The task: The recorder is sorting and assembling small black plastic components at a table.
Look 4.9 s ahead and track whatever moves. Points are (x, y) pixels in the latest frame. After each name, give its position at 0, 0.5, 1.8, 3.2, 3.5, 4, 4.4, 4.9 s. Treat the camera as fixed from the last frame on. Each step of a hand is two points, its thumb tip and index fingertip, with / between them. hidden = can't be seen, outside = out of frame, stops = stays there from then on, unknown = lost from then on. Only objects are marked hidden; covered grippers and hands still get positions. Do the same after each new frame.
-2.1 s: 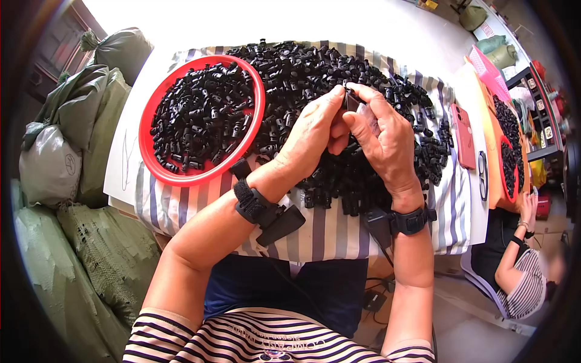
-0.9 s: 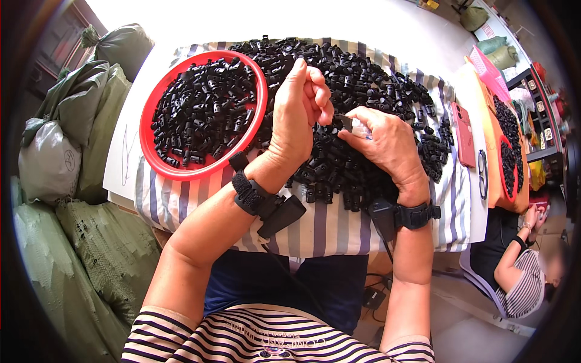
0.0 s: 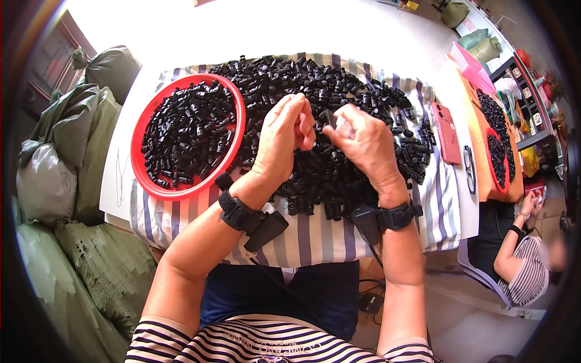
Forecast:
small metal trimming blade: (337, 122) (363, 115) (361, 114) (355, 113) (359, 121) (358, 116) stops
left hand: (301, 98)/(307, 114) (326, 107)/(334, 118) (330, 109)/(339, 131) (305, 96)/(316, 114) (322, 104)/(336, 129) (325, 106)/(345, 122) (327, 107)/(339, 132) (331, 111)/(339, 129)
right hand: (329, 133)/(341, 123) (340, 113)/(344, 112) (338, 114)/(336, 109) (343, 117)/(350, 115) (338, 115)/(340, 112) (338, 115)/(334, 115) (342, 111)/(336, 108) (344, 110)/(337, 111)

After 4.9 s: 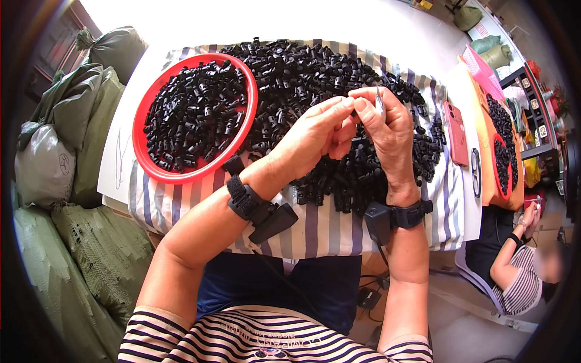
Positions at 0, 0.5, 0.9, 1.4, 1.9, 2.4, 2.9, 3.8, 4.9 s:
small metal trimming blade: (379, 106) (361, 109) (345, 115) (360, 111) (364, 110) (378, 109) (380, 111) (373, 111) (355, 101)
left hand: (349, 100)/(355, 119) (231, 56)/(268, 65) (296, 65)/(317, 90) (334, 88)/(346, 122) (341, 90)/(346, 126) (346, 91)/(348, 125) (342, 90)/(348, 110) (343, 90)/(354, 105) (335, 87)/(342, 119)
right hand: (362, 99)/(354, 100) (347, 113)/(356, 110) (339, 117)/(351, 115) (341, 111)/(353, 111) (344, 110)/(357, 110) (356, 102)/(361, 105) (355, 104)/(360, 96) (346, 110)/(350, 101) (350, 110)/(351, 86)

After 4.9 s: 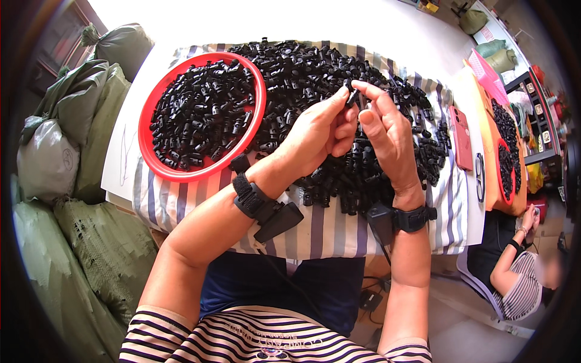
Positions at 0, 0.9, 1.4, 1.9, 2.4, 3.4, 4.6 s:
small metal trimming blade: (363, 103) (361, 109) (377, 109) (377, 106) (378, 104) (383, 107) (388, 107)
small black plastic part: (351, 95) (351, 94) (326, 81) hidden hidden hidden hidden
small black plastic part: hidden hidden hidden hidden (364, 97) (352, 116) (357, 114)
left hand: (344, 89)/(349, 121) (343, 90)/(349, 116) (313, 73)/(327, 99) (190, 75)/(201, 73) (334, 74)/(338, 88) (350, 99)/(367, 103) (351, 100)/(367, 111)
right hand: (359, 113)/(359, 88) (344, 116)/(357, 86) (352, 113)/(369, 86) (380, 111)/(391, 106) (363, 109)/(371, 99) (361, 107)/(359, 105) (367, 103)/(363, 102)

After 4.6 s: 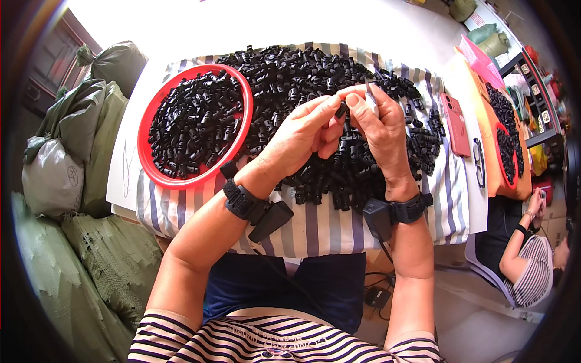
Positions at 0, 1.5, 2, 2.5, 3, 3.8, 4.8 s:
small metal trimming blade: (370, 100) (361, 102) (369, 99) (368, 102) (351, 110) (362, 109) (353, 104)
small black plastic part: hidden hidden hidden hidden hidden (340, 101) (327, 98)
left hand: (334, 98)/(352, 107) (329, 93)/(350, 108) (329, 94)/(345, 115) (329, 94)/(339, 120) (242, 67)/(270, 83) (327, 95)/(338, 124) (318, 90)/(326, 122)
right hand: (349, 99)/(346, 98) (343, 105)/(338, 96) (345, 103)/(341, 97) (345, 102)/(341, 100) (339, 113)/(348, 107) (339, 105)/(344, 106) (344, 108)/(339, 91)

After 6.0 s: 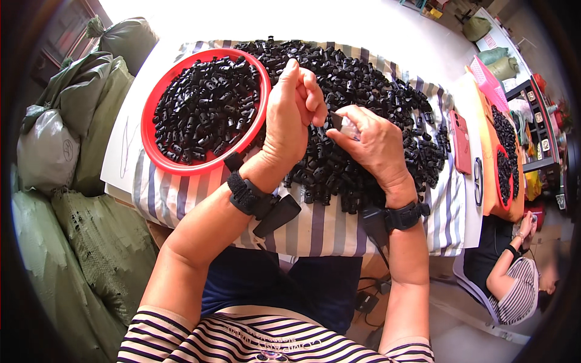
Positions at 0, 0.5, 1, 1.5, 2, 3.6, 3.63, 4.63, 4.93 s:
small metal trimming blade: (343, 125) (332, 128) (390, 105) (390, 106) (385, 106) (372, 106) (373, 106) (388, 105) (390, 105)
small black plastic part: hidden hidden hidden hidden hidden (353, 95) (356, 97) (361, 111) (359, 102)
left hand: (289, 62)/(309, 86) (300, 66)/(310, 90) (355, 100)/(360, 124) (348, 95)/(358, 124) (354, 100)/(359, 123) (339, 87)/(343, 101) (345, 92)/(348, 104) (356, 101)/(368, 119) (346, 92)/(356, 123)
right hand: (331, 131)/(344, 115) (331, 133)/(335, 117) (373, 101)/(366, 96) (369, 103)/(362, 98) (367, 101)/(361, 99) (354, 106)/(366, 97) (354, 105)/(366, 96) (367, 103)/(362, 103) (369, 102)/(360, 97)

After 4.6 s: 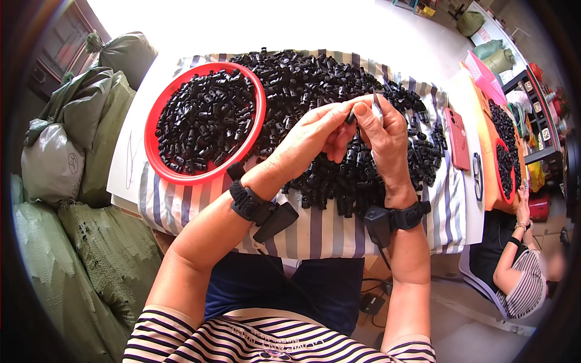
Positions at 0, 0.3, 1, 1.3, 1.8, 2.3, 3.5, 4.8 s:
small metal trimming blade: (377, 109) (378, 108) (377, 111) (353, 107) (349, 111) (338, 132) (379, 111) (349, 110)
small black plastic part: (351, 116) (348, 108) (349, 115) (342, 100) (339, 99) hidden hidden hidden
small black plastic part: hidden hidden hidden hidden hidden hidden (353, 103) (339, 101)
left hand: (346, 107)/(359, 123) (336, 99)/(347, 128) (341, 102)/(348, 131) (332, 93)/(343, 119) (331, 97)/(345, 117) (270, 66)/(300, 86) (317, 83)/(326, 101) (330, 93)/(344, 119)
right hand: (356, 109)/(352, 109) (358, 108)/(349, 103) (357, 106)/(351, 107) (348, 119)/(350, 93) (334, 120)/(347, 90) (327, 135)/(340, 128) (358, 104)/(358, 109) (348, 116)/(348, 90)

